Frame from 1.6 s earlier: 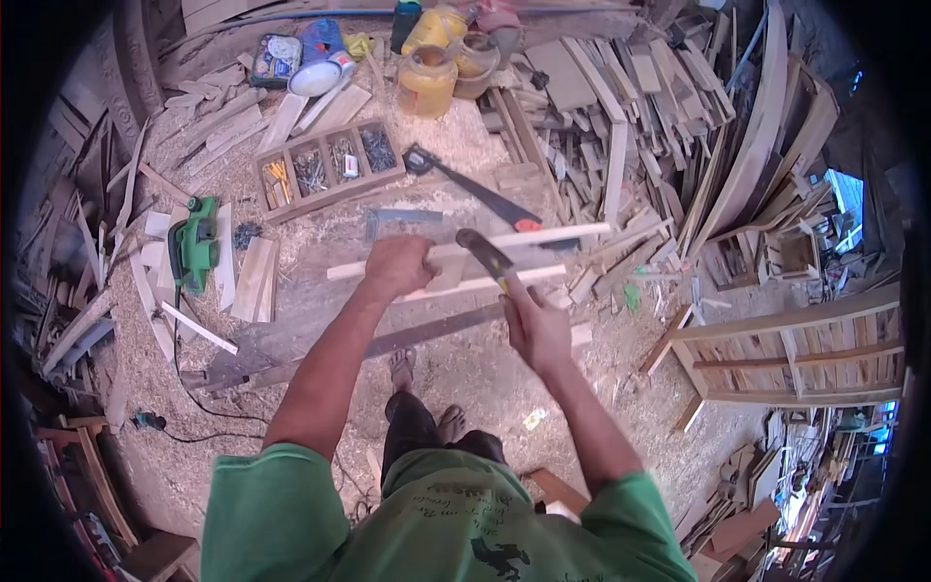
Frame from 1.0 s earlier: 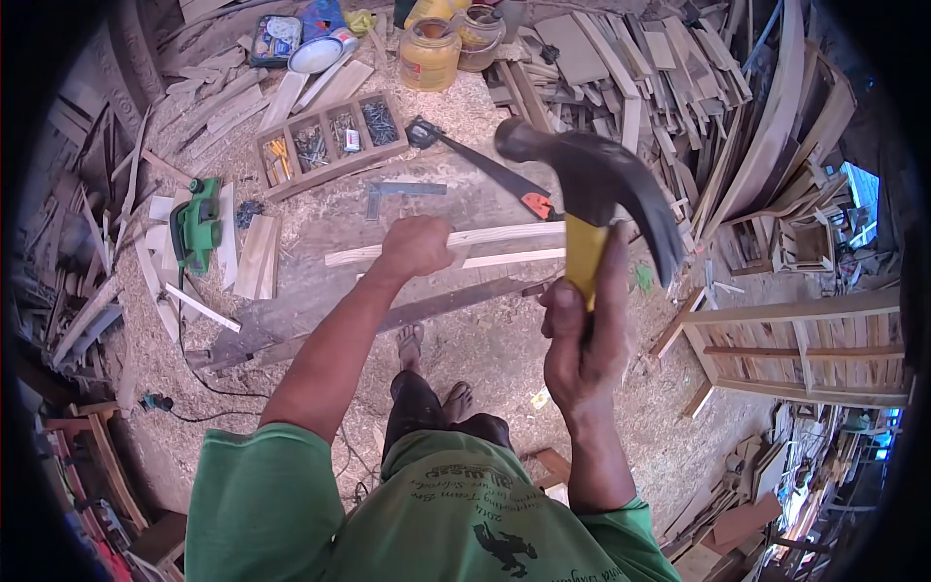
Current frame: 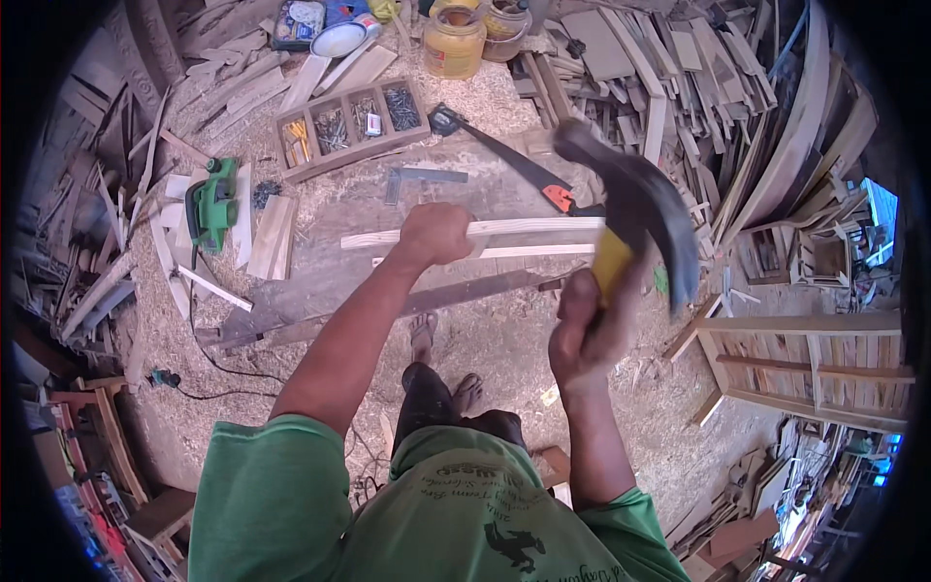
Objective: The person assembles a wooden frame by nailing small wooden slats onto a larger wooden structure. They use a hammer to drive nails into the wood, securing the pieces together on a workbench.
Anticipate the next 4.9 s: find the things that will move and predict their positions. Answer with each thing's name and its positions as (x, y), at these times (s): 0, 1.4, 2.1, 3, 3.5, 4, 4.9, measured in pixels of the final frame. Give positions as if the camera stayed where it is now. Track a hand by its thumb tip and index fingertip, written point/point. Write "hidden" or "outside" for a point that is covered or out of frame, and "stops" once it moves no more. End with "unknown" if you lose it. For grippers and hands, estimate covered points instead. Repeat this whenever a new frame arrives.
claw hammer with yellow and black handle: (611, 262) (539, 269) (594, 285) (502, 191) (508, 210) (518, 214) (506, 185)
ladder-like wooden frame with two rails and cross slats: (474, 240) (492, 235) (529, 180) (367, 207) (425, 216) (446, 217) (445, 196)
left hand: (467, 246)/(464, 233) (473, 244)/(472, 233) (493, 141)/(478, 107) (373, 284)/(370, 275) (365, 122)/(365, 117) (408, 123)/(412, 121) (396, 99)/(392, 95)
right hand: (568, 283)/(604, 236) (528, 289)/(556, 256) (613, 246)/(589, 237) (493, 208)/(494, 185) (497, 222)/(494, 189) (493, 219)/(503, 201) (482, 188)/(495, 179)

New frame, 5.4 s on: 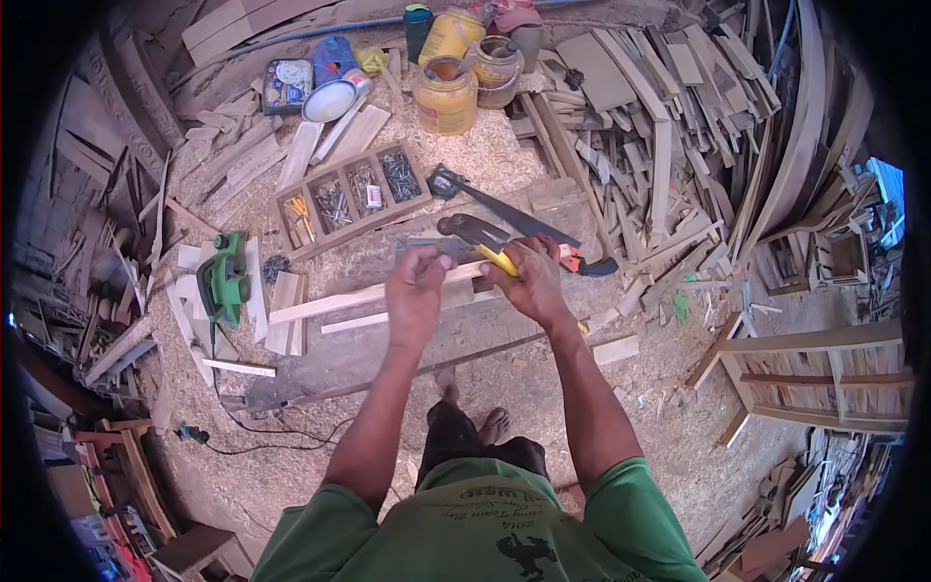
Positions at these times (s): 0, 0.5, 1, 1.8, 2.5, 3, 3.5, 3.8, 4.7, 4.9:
claw hammer with yellow and black handle: (503, 263) (541, 319) (505, 314) (523, 311) (388, 376) (398, 358) (418, 346) (417, 347) (666, 316) (518, 301)
left hand: (440, 261)/(441, 256) (459, 267)/(462, 263) (469, 277)/(471, 271) (471, 277)/(470, 263) (450, 275)/(447, 255) (458, 279)/(452, 258) (457, 278)/(450, 257) (457, 279)/(447, 259) (461, 289)/(454, 270) (463, 285)/(459, 267)
right hand: (484, 271)/(497, 259) (525, 324)/(543, 297) (515, 334)/(518, 289) (519, 334)/(536, 290) (394, 389)/(397, 369) (395, 367)/(399, 340) (410, 355)/(420, 332) (413, 359)/(420, 336) (566, 341)/(616, 274) (517, 327)/(516, 281)

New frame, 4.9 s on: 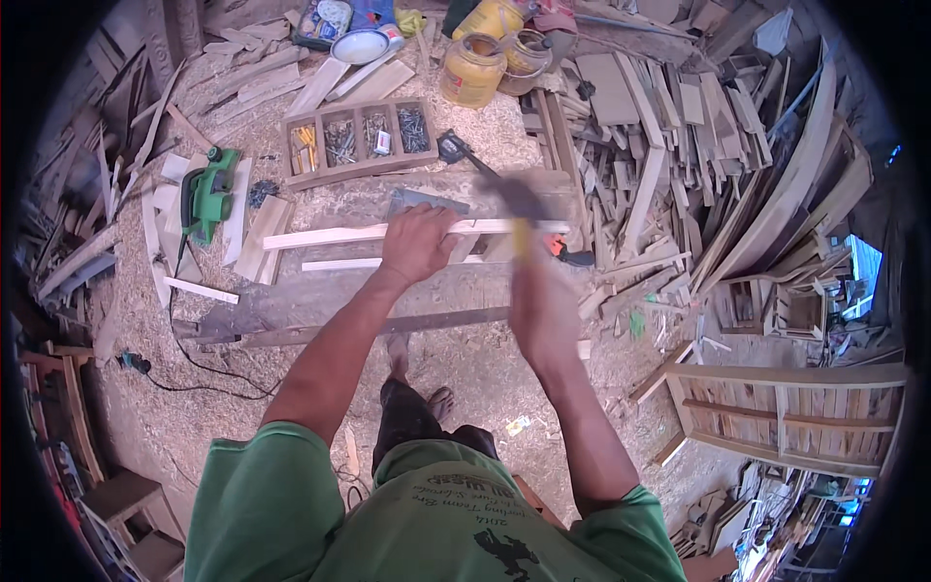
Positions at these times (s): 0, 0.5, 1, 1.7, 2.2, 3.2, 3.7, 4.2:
claw hammer with yellow and black handle: (524, 247) (507, 258) (510, 265) (500, 272) (505, 298) (498, 271) (492, 265) (482, 253)
left hand: (458, 236)/(457, 218) (462, 238)/(460, 220) (459, 237)/(456, 222) (455, 244)/(452, 224) (419, 149)/(424, 143) (431, 218)/(432, 216) (440, 225)/(441, 222) (444, 231)/(446, 225)
right hand: (517, 274)/(526, 228) (516, 284)/(539, 239) (512, 290)/(521, 251) (499, 298)/(510, 264) (498, 313)/(505, 291) (491, 297)/(507, 265) (492, 294)/(508, 247) (486, 287)/(493, 233)

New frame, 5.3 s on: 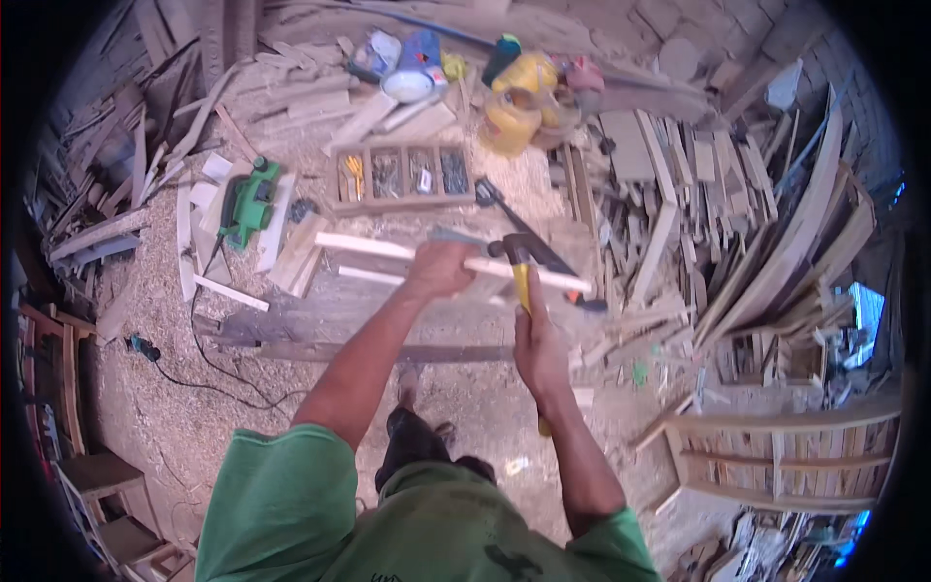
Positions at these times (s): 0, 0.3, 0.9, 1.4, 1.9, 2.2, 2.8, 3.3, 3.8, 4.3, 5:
claw hammer with yellow and black handle: (524, 291) (638, 331) (512, 302) (517, 297) (544, 313) (581, 336) (576, 321) (559, 297) stops
thin pale wooden spacer stick: (231, 292) (231, 292) (231, 292) (231, 292) (231, 292) (231, 292) (231, 292) (238, 296) (395, 315) (412, 310) (412, 309)
yellow pencil: hidden hidden hidden hidden hidden hidden hidden hidden hidden (619, 310) (466, 320)
left hand: (474, 266)/(477, 250) (475, 273)/(477, 256) (474, 278)/(479, 259) (476, 274)/(478, 255) (479, 250)/(480, 236) (457, 240)/(460, 237) (320, 272)/(321, 255) (244, 306)/(244, 290) (404, 329)/(413, 305) (423, 323)/(431, 300) (427, 321)/(433, 303)
right hand: (523, 314)/(538, 268) (572, 315)/(592, 281) (521, 324)/(532, 288) (519, 318)/(533, 280) (533, 313)/(551, 282) (568, 318)/(585, 300) (560, 311)/(566, 294) (552, 272)/(558, 264) (644, 324)/(655, 273) (574, 314)/(582, 301) (459, 320)/(460, 313)

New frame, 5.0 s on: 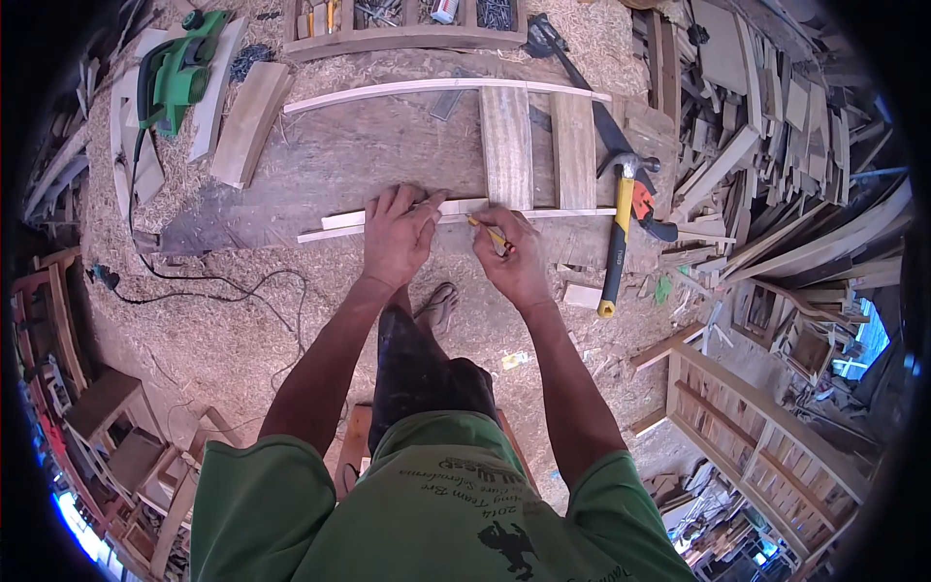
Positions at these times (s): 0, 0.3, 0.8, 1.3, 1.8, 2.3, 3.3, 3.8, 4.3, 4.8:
thin pale wooden spacer stick: (404, 214) (404, 213) (405, 213) (405, 213) (385, 107) (390, 100) (389, 98) (389, 99) (393, 97) (185, 233)
yellow pencil: (489, 233) (487, 235) (485, 239) (483, 255) (542, 184) (518, 107) (485, 102) (485, 101) (499, 80) (627, 114)
left hand: (430, 222)/(441, 196) (433, 219)/(443, 197) (434, 220)/(445, 200) (429, 228)/(444, 201) (406, 130)/(423, 99) (414, 122)/(431, 95) (414, 122)/(433, 92) (414, 123)/(434, 91) (419, 122)/(439, 89) (201, 184)/(191, 172)
right hand: (478, 231)/(481, 220) (479, 236)/(476, 219) (476, 238)/(472, 220) (470, 253)/(469, 240) (529, 179)/(520, 171) (505, 100)/(504, 98) (473, 104)/(469, 94) (474, 103)/(470, 95) (485, 75)/(488, 72) (624, 110)/(608, 100)

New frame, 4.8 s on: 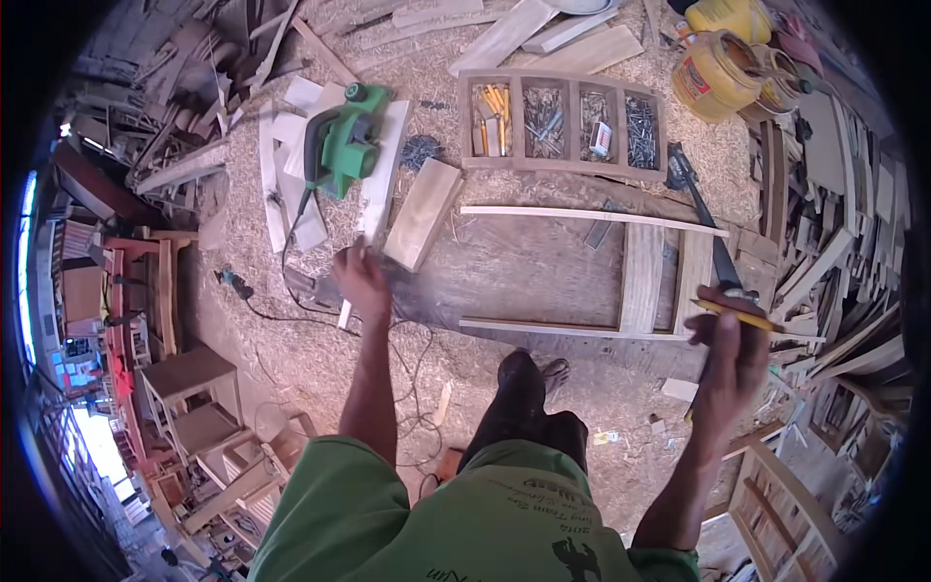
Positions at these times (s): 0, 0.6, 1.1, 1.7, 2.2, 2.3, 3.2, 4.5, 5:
ladder-like wooden frame with two rails and cross slats: (639, 276) (639, 276) (639, 276) (640, 270) (662, 284) (660, 291) (628, 342) (627, 297) (611, 295)
thin pale wooden spacer stick: (351, 291) (341, 258) stops
short flat wooden slat: (422, 214) (428, 215) (581, 264) (581, 262) (581, 263) (579, 267) (532, 301) (563, 257) (566, 258)
left hand: (369, 252)/(359, 237) (448, 252)/(405, 241) (606, 293)/(564, 277) (605, 293)/(565, 278) (605, 287)/(570, 255) (605, 290)/(570, 251) (541, 313)/(543, 289) (561, 276)/(568, 252) (567, 275)/(570, 261)

